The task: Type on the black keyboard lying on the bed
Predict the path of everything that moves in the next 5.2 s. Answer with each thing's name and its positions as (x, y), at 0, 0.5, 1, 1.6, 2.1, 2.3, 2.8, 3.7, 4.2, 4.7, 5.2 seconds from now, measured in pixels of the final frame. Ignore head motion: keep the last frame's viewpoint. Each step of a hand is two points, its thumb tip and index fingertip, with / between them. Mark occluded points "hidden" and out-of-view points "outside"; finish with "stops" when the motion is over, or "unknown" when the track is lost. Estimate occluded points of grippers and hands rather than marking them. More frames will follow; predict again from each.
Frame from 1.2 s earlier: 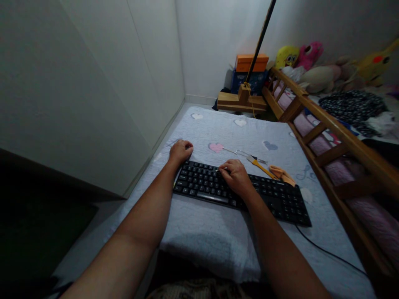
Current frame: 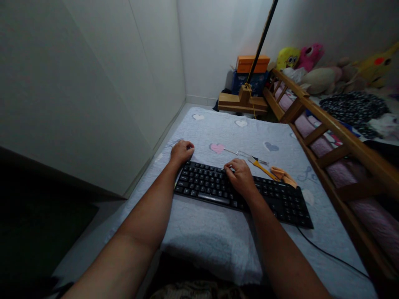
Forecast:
small thin cleaning swab: (231, 169) (231, 169) (228, 169) (224, 166) (223, 169) (223, 169) (225, 167) (220, 167) stops
right hand: (225, 167)/(222, 170) (224, 167)/(220, 170) (221, 167)/(217, 170) (217, 165)/(214, 168) (218, 169)/(213, 172) (218, 169)/(213, 172) (218, 166)/(214, 168) (213, 165)/(209, 168) stops

